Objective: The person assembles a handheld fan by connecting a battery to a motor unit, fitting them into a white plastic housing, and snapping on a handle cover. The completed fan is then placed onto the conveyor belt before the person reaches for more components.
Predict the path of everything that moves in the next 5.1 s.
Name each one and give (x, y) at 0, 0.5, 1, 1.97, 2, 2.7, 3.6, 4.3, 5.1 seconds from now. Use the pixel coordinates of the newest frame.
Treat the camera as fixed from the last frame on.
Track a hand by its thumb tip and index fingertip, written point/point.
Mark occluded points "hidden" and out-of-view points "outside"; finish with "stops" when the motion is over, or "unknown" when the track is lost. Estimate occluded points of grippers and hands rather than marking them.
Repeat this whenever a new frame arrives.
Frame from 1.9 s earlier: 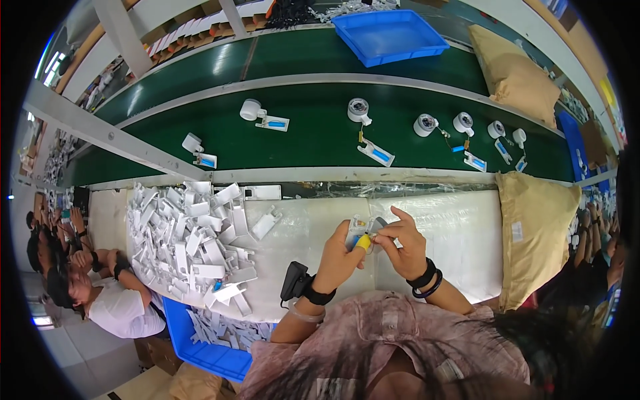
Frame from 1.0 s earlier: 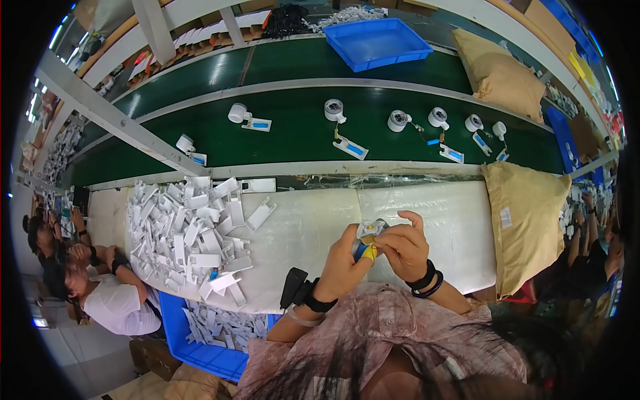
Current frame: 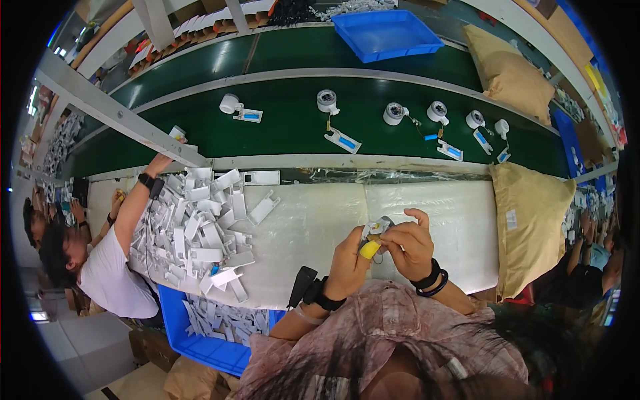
white handheld fan with open handle and blue battery: (375, 233) (363, 212) (284, 134) (250, 99) stops
white handheld fan with open handle and blue battery: (332, 111) (332, 111) (332, 111) (347, 189) (350, 195) (358, 245) (378, 236) (374, 228) (374, 225)
left hand: (370, 245)/(376, 231) (359, 235)/(364, 230) (271, 135)/(279, 136) (350, 211)/(354, 211) (350, 216)/(354, 216) (353, 237)/(355, 228) (370, 252)/(371, 233) (370, 247)/(374, 234) (371, 247)/(376, 236)
right hand: (385, 241)/(385, 237) (375, 238)/(377, 233) (342, 164)/(345, 146) (356, 219)/(352, 204) (358, 223)/(356, 211) (379, 239)/(381, 234) (381, 243)/(383, 240) stops

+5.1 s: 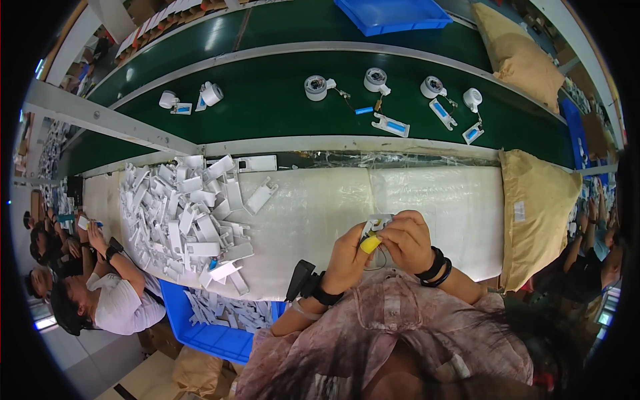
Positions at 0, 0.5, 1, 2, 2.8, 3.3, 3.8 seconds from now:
white handheld fan with open handle and blue battery: (375, 227) (377, 226) (366, 212) (199, 114) stops
white fan head with dangling blue battery: (318, 88) (318, 88) (318, 88) (290, 90) (568, 181) (551, 174) (552, 175)
left hand: (372, 238)/(377, 226) (375, 242)/(380, 231) (361, 229)/(366, 219) (306, 165)/(308, 151) (335, 197)/(338, 191) (333, 199)/(337, 193) (327, 180)/(327, 172)
right hand: (382, 237)/(384, 234) (385, 243)/(385, 240) (373, 234)/(374, 227) (331, 120)/(329, 121) (562, 187)/(558, 188) (553, 190)/(552, 195) (565, 191)/(563, 182)

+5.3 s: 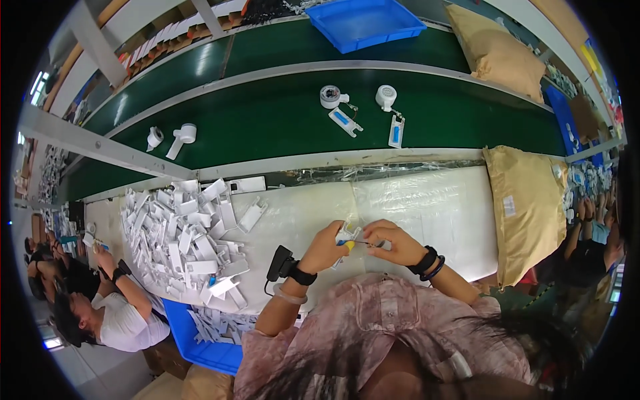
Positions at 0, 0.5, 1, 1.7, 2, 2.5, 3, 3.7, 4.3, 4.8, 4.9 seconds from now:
white handheld fan with open handle and blue battery: (350, 237) (355, 247) (367, 247) (377, 248) (377, 247) (375, 246) (356, 250) (365, 246) (369, 246) (363, 202) (368, 178)
left hand: (348, 246)/(346, 220) (355, 252)/(354, 234) (358, 251)/(362, 233) (368, 260)/(371, 241) (367, 260)/(371, 241) (369, 257)/(371, 243) (372, 256)/(371, 239) (369, 258)/(372, 245) (367, 258)/(371, 245) (326, 206)/(327, 190) (296, 177)/(289, 167)
right hand: (370, 248)/(371, 243) (379, 249)/(382, 245) (382, 251)/(382, 248) (381, 255)/(379, 253) (379, 254)/(379, 251) (378, 254)/(377, 252) (381, 252)/(381, 249) (377, 258)/(377, 252) (377, 260)/(378, 256) (374, 203)/(379, 197) (382, 175)/(386, 170)

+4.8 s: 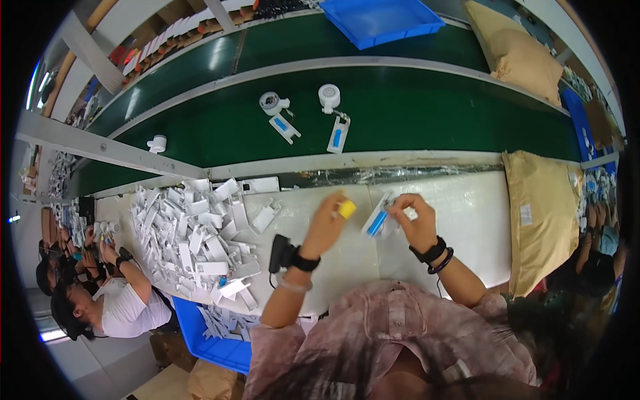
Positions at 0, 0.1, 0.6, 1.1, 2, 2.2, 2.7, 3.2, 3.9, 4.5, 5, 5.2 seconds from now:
white handheld fan with open handle and blue battery: (384, 216) (389, 188) (328, 102) stops
white handheld fan with open handle and blue battery: (277, 114) (277, 114) (272, 111) (361, 219) (380, 257) (391, 253) (405, 251) (406, 254) (409, 255) (407, 249) (409, 243) (405, 244)
left hand: (341, 211)/(343, 194) (311, 179)/(304, 168) (282, 130)/(281, 122) (366, 236)/(371, 229) (371, 246)/(378, 236) (379, 254)/(387, 237) (382, 262)/(393, 246) (385, 264)/(394, 247) (392, 262)/(394, 247) stops
right hand: (393, 210)/(398, 204) (401, 180)/(406, 175) (405, 176)/(404, 170) (374, 228)/(369, 221) (398, 249)/(402, 247) (397, 254)/(400, 245) (401, 257)/(402, 254) (402, 259)/(403, 257) stops

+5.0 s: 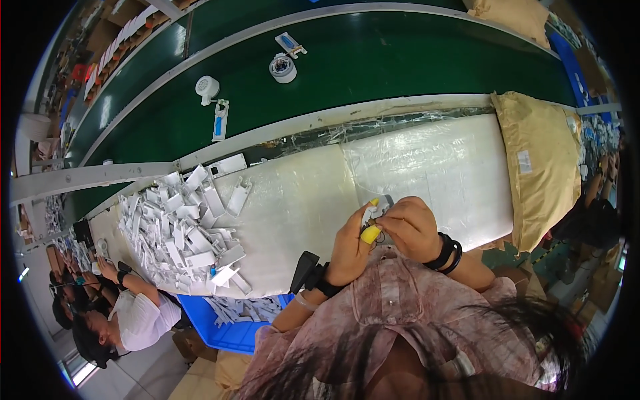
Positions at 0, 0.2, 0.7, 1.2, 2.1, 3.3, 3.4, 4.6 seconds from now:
white handheld fan with open handle and blue battery: (377, 210) (374, 211) (345, 162) (331, 47) stops
white handheld fan with open handle and blue battery: (212, 101) (212, 101) (212, 101) (196, 104) (388, 384) outside outside hidden
left hand: (372, 229)/(373, 204) (371, 225)/(374, 208) (319, 181)/(313, 155) (213, 130)/(196, 124) (352, 248)/(351, 230) (378, 250)/(387, 226) (378, 252)/(387, 227) (385, 265)/(389, 237)
right hand: (386, 228)/(383, 221) (384, 228)/(382, 219) (370, 160)/(370, 156) (371, 123)/(371, 102) (372, 239)/(369, 231) (407, 251)/(409, 253) (406, 253)/(408, 255) (399, 256)/(401, 261)

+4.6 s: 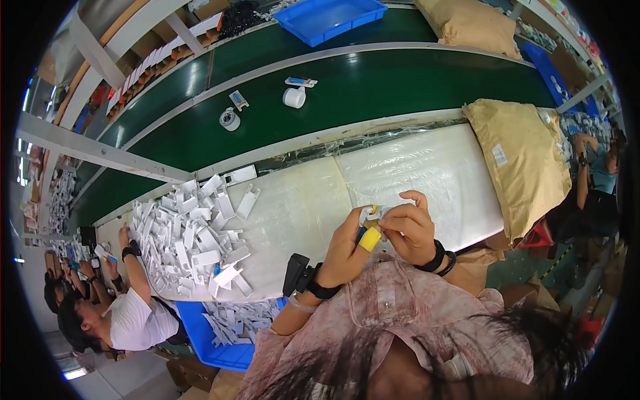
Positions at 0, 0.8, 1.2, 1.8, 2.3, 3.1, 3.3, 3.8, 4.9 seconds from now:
white handheld fan with open handle and blue battery: (372, 218) (372, 215) (368, 211) (368, 205) (358, 212) (347, 215) (344, 219) (324, 214) (259, 223)
left hand: (373, 234)/(374, 209) (367, 231)/(372, 212) (352, 212)/(366, 203) (340, 212)/(352, 204) (339, 219)/(362, 218) (330, 215)/(354, 218) (332, 209)/(353, 212) (321, 198)/(330, 190) (283, 211)/(281, 206)
right hand: (385, 227)/(385, 224) (381, 228)/(382, 227) (377, 241)/(379, 193) (418, 211)/(378, 190) (370, 202)/(357, 178) (343, 197)/(341, 192) (335, 199)/(347, 198) (349, 191)/(344, 187) (313, 256)/(299, 216)

